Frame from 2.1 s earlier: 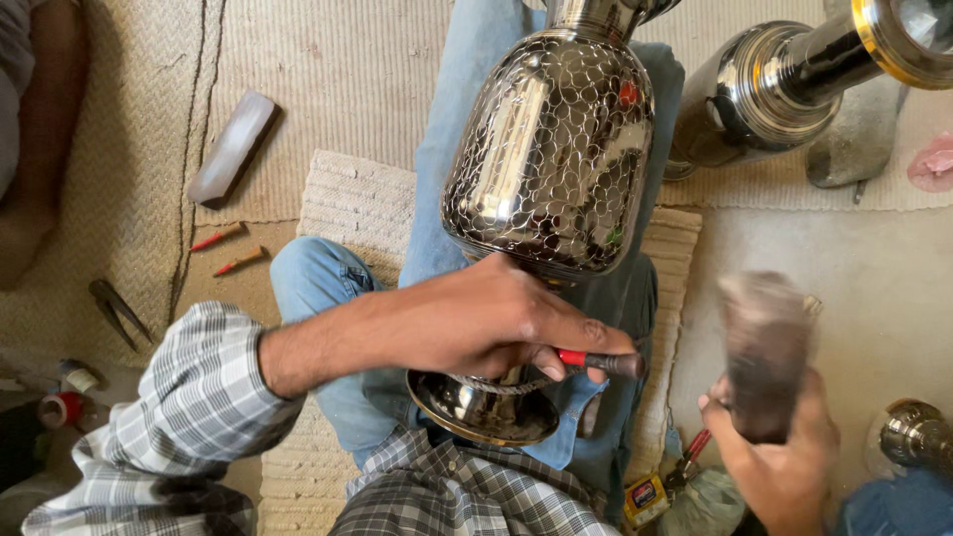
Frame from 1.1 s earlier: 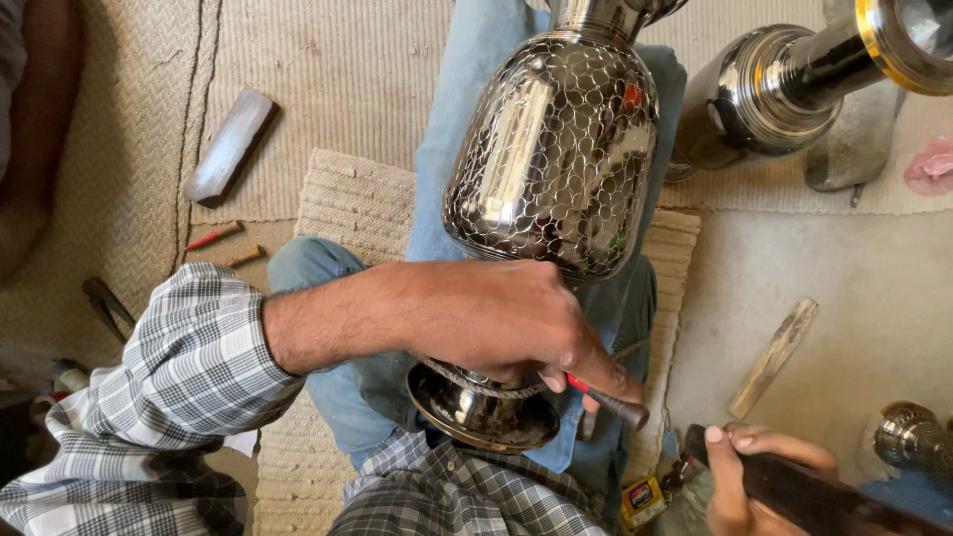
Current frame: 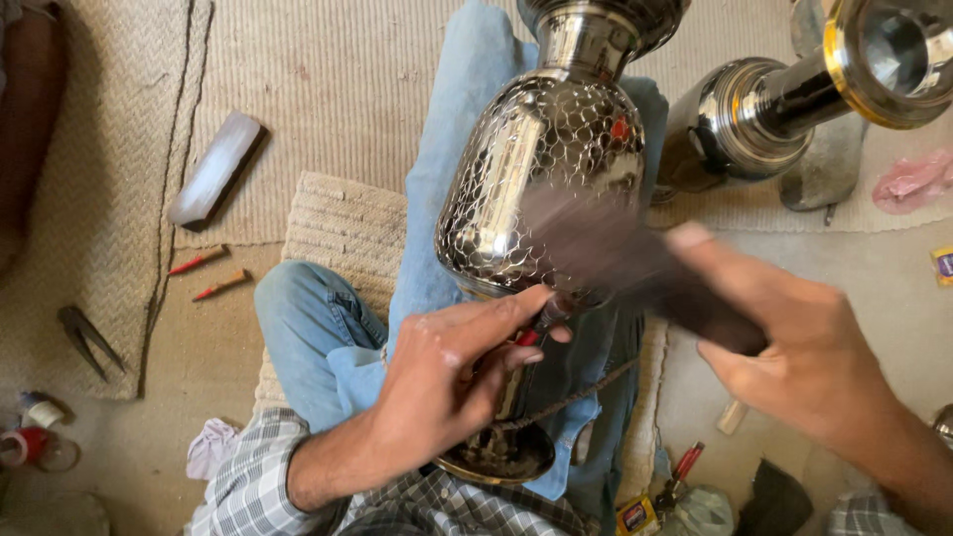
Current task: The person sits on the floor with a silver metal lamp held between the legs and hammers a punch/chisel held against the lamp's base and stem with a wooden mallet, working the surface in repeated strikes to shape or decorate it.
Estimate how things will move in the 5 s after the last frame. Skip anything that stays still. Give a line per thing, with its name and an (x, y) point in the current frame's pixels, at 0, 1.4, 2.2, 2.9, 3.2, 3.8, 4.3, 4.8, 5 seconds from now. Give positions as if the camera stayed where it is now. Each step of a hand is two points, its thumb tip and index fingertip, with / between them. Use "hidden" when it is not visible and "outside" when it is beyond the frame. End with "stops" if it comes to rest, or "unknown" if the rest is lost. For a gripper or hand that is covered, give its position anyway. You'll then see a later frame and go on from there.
dark wooden mallet: (643, 271) (655, 232) (814, 313) (681, 411) (754, 471) (741, 469) (837, 527) (726, 386) (708, 321)
metal punch with red band: (536, 328) (476, 329) (545, 341) (574, 380) (582, 398) (596, 399) (602, 394) (589, 365) (583, 343)
left hand: (515, 352)/(547, 306) (502, 351)/(468, 308) (532, 358)/(578, 315) (509, 371)/(617, 367) (506, 375)/(618, 398) (547, 397)/(643, 404) (548, 381)/(649, 392) (523, 360)/(633, 348) (518, 356)/(603, 312)
right hand: (715, 341)/(678, 249) (764, 291)/(762, 173) (684, 450)/(714, 396) (711, 443)/(730, 449) (699, 446)/(705, 452) (684, 450)/(716, 459) (756, 470)/(797, 488) (748, 426)/(782, 395) (755, 391)/(792, 311)

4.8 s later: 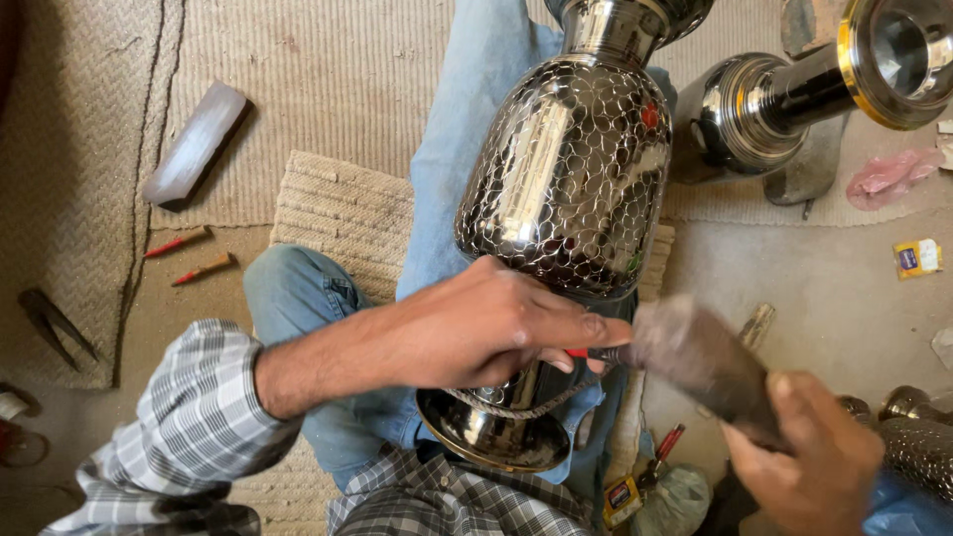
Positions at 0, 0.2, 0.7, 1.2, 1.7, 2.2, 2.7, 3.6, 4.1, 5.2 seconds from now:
dark wooden mallet: (710, 372) (698, 310) (780, 151) (789, 262) (828, 492) (860, 502) (790, 444) (902, 452) (884, 435) hidden
metal punch with red band: (593, 353) (586, 332) (537, 298) (586, 326) (606, 389) (603, 418) (628, 378) (619, 365) (606, 371) (398, 309)
left hand: (524, 348)/(638, 337) (520, 344)/(609, 302) (538, 325)/(543, 260) (544, 342)/(605, 301) (541, 366)/(641, 381) (540, 384)/(641, 412) (585, 380)/(673, 377) (548, 347)/(658, 349) (545, 353)/(642, 354) (417, 334)/(402, 288)
right hand: (729, 409)/(763, 380) (739, 377)/(779, 301) (750, 308)/(769, 162) (776, 366)/(813, 265) (778, 443)/(818, 441) (784, 464)/(805, 440) (763, 429)/(784, 431) (793, 421)/(812, 436) (769, 418)/(798, 394) (764, 461)/(808, 444)

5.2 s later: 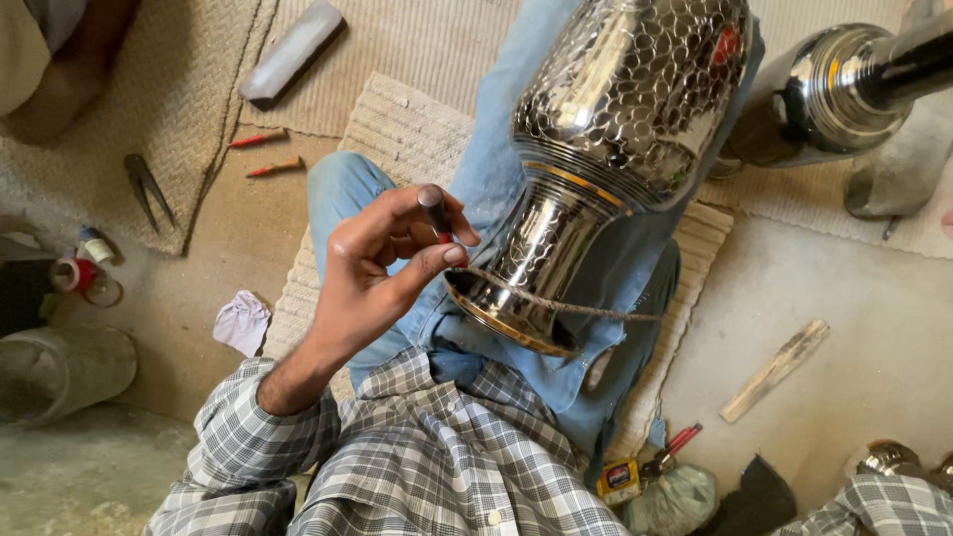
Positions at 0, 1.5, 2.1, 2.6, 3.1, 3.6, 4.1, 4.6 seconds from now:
dark wooden mallet: hidden (782, 395) (789, 506) (664, 407) (718, 527) (725, 487) (692, 474) (715, 456)
metal punch with red band: (439, 223) (559, 267) (588, 304) (591, 352) (573, 378) (590, 365) (582, 367) (583, 352)
left hand: (452, 253)/(447, 203) (550, 300)/(592, 241) (556, 323)/(621, 286) (524, 323)/(638, 346) (523, 358)/(619, 401) (550, 365)/(641, 385) (528, 335)/(629, 375) (504, 319)/(614, 343)
right hand: (783, 479)/(836, 468) (640, 403)/(704, 367) (703, 464)/(785, 455) (651, 432)/(706, 430) (639, 444)/(666, 455) (639, 445)/(663, 457) (640, 439)/(656, 438) (651, 430)/(679, 425)

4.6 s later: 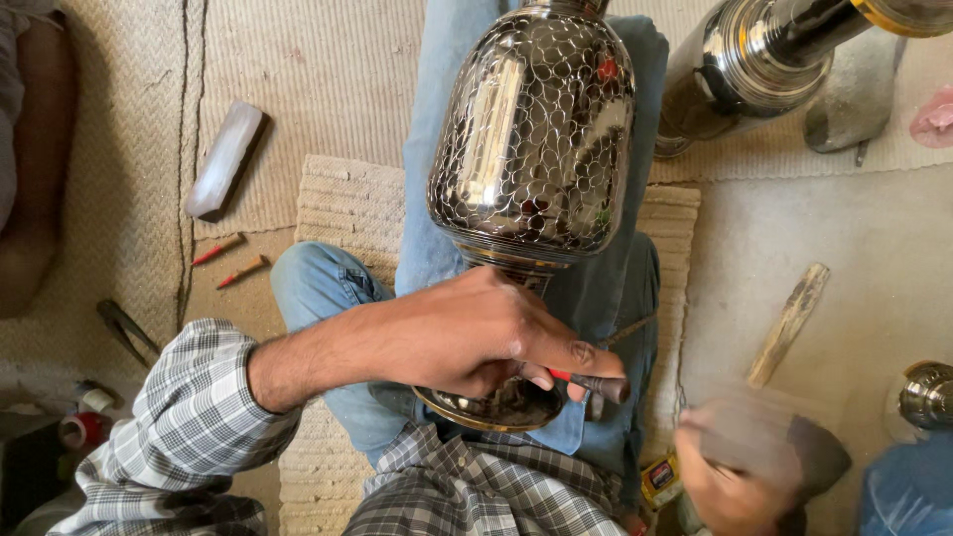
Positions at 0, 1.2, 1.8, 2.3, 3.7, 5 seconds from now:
dark wooden mallet: (749, 432) (675, 268) (622, 279) (616, 267) (652, 390) (633, 277)
metal punch with red band: (581, 380) (531, 321) (485, 305) (499, 307) (568, 358) (485, 299)
left hand: (496, 364)/(607, 364) (510, 340)/(553, 280) (490, 331)/(486, 274) (491, 331)/(497, 292) (519, 360)/(610, 346) (498, 320)/(489, 266)
right hand: (680, 419)/(705, 410) (697, 361)/(706, 261) (680, 337)/(697, 266) (677, 343)/(654, 245) (619, 418)/(679, 395) (685, 338)/(707, 272)

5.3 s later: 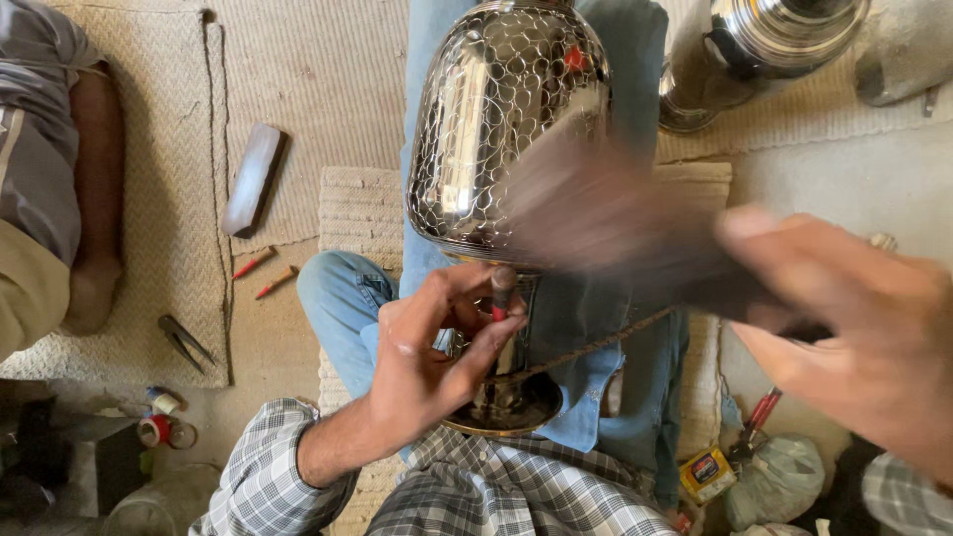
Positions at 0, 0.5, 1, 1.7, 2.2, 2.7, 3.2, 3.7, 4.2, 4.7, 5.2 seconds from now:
dark wooden mallet: (648, 246) (638, 210) (618, 243) (656, 263) (726, 291) (766, 328) (690, 353) (714, 387) (713, 316) (839, 281) (646, 257)
metal punch with red band: (500, 301) (484, 287) (505, 287) (554, 291) (575, 311) (581, 334) (593, 349) (592, 355) (571, 306) (563, 298) (542, 286)
left hand: (512, 322)/(498, 284) (505, 310)/(475, 258) (513, 308)/(499, 282) (524, 316)/(573, 262) (530, 332)/(605, 291) (547, 358)/(616, 313) (563, 357)/(642, 342) (539, 350)/(636, 347) (509, 319)/(589, 275) (517, 319)/(582, 261) (520, 302)/(555, 263)
right hand: (744, 322)/(737, 222) (746, 288)/(735, 163) (724, 304)/(669, 200) (705, 339)/(718, 237) (664, 373)/(703, 313) (665, 379)/(708, 341) (643, 393)/(713, 362) (653, 390)/(697, 381) (695, 356)/(767, 312) (717, 325)/(855, 251) (690, 330)/(707, 248)

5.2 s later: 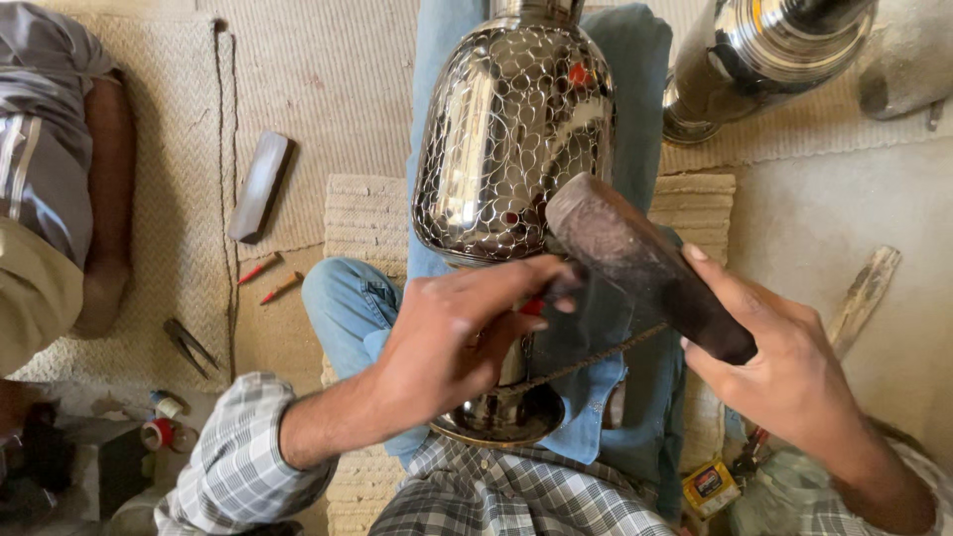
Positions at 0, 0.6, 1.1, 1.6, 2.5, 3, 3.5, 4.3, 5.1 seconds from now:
dark wooden mallet: (649, 268) (837, 152) (664, 205) (683, 213) (663, 321) (723, 364) (719, 400) (671, 278) (688, 225)
metal punch with red band: (545, 296) (489, 285) (529, 278) (558, 280) (579, 312) (595, 349) (592, 356) (574, 282) (485, 275)
left hand: (523, 311)/(558, 273) (508, 304)/(486, 257) (528, 304)/(530, 250) (531, 310)/(568, 251) (540, 326)/(605, 288) (555, 335)/(635, 341) (548, 334)/(625, 349) (520, 293)/(582, 259) (507, 286)/(474, 237)
right hand: (693, 341)/(710, 260) (731, 286)/(778, 203) (721, 302)/(693, 185) (719, 307)/(740, 202) (670, 369)/(723, 325) (650, 390)/(704, 374) (658, 388)/(701, 378) (690, 349)/(727, 274) (730, 299)/(799, 230)

